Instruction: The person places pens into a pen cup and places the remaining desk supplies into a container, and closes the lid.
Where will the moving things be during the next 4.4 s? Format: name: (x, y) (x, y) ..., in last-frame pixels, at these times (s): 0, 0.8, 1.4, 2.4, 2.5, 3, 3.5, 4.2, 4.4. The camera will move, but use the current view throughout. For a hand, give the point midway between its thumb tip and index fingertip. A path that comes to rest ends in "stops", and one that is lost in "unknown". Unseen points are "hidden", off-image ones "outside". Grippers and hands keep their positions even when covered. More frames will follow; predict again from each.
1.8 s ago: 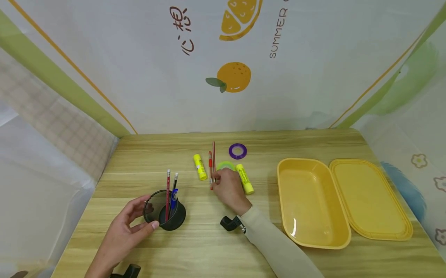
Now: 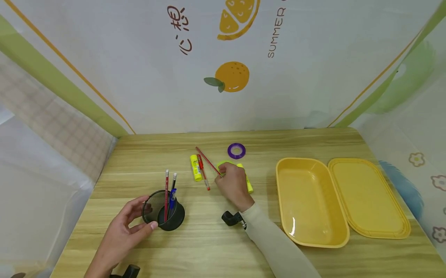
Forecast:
red pencil with white eraser: (208, 162) (212, 158) (213, 154) (202, 165) (199, 167) (195, 170) (187, 177) (177, 193) (176, 196)
right hand: (215, 174) (218, 161) (221, 154) (210, 150) (208, 151) (203, 155) (195, 163) (178, 176) (175, 179)

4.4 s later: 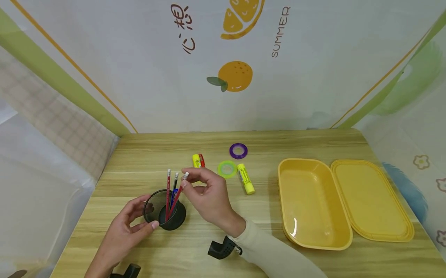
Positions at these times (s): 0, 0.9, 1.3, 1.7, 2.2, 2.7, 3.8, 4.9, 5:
red capped pen: (202, 161) (202, 161) (202, 161) (202, 161) (202, 161) (202, 161) (204, 172) stops
right hand: (177, 179) (177, 189) (177, 189) (182, 180) (193, 167) (197, 162) (197, 159) stops

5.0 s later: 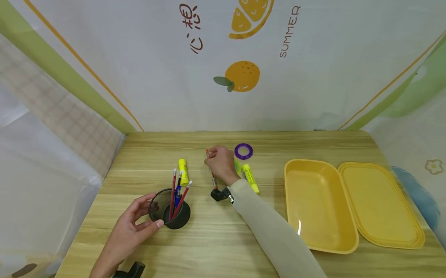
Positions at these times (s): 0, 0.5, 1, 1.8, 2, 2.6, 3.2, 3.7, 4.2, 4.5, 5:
red capped pen: (212, 170) (213, 169) (214, 168) (212, 164) (210, 163) (205, 164) (197, 168) (182, 186) (177, 200) (176, 213) (176, 213)
yellow glue stick: (183, 171) (183, 171) (183, 171) (183, 171) (183, 171) (183, 171) (183, 171) (183, 171) (183, 171) (93, 206) (89, 205)
left hand: (156, 206) (156, 207) (156, 206) (156, 206) (155, 206) (155, 206) (154, 207) (155, 207) (153, 208) (114, 197) (88, 203)
right hand: (204, 156) (205, 155) (208, 154) (208, 146) (208, 145) (207, 146) (200, 152) (183, 171) (177, 187) (178, 190) (180, 190)

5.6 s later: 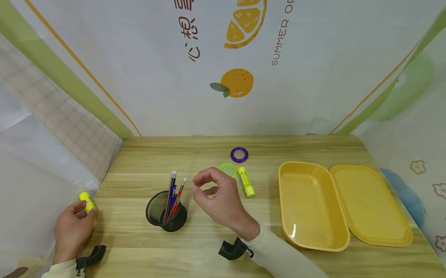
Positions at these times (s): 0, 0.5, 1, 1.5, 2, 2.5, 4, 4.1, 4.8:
yellow glue stick: (89, 204) (89, 204) (90, 204) (93, 205) (95, 202) (103, 195) (145, 167) (147, 166) (180, 161)
left hand: (85, 205) (83, 204) (82, 202) (81, 199) (85, 198) (89, 189) (131, 160) (134, 159) (164, 154)
right hand: (190, 187) (207, 184) (243, 180) (279, 185) (314, 194) (337, 203) (336, 224) stops

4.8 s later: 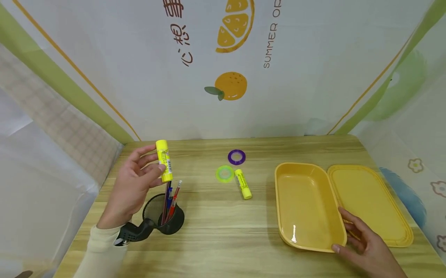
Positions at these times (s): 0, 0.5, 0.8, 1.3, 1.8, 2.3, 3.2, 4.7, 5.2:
yellow glue stick: (164, 161) (190, 163) (207, 168) (238, 181) (262, 190) (290, 200) (318, 209) (324, 222) (324, 222)
left hand: (158, 157) (184, 158) (200, 163) (232, 175) (259, 184) (288, 194) (316, 202) (320, 214) (317, 201)

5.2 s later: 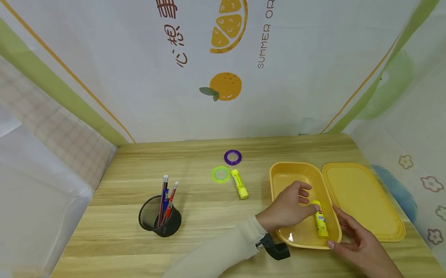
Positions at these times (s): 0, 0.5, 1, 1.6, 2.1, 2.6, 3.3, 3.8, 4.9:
yellow glue stick: (240, 184) (240, 184) (240, 184) (241, 184) (244, 183) (242, 181) (245, 178) (249, 176) (285, 186)
left hand: (312, 199) (269, 173) (244, 173) (240, 176) (240, 179) (238, 177) (242, 173) (246, 171) (283, 184)

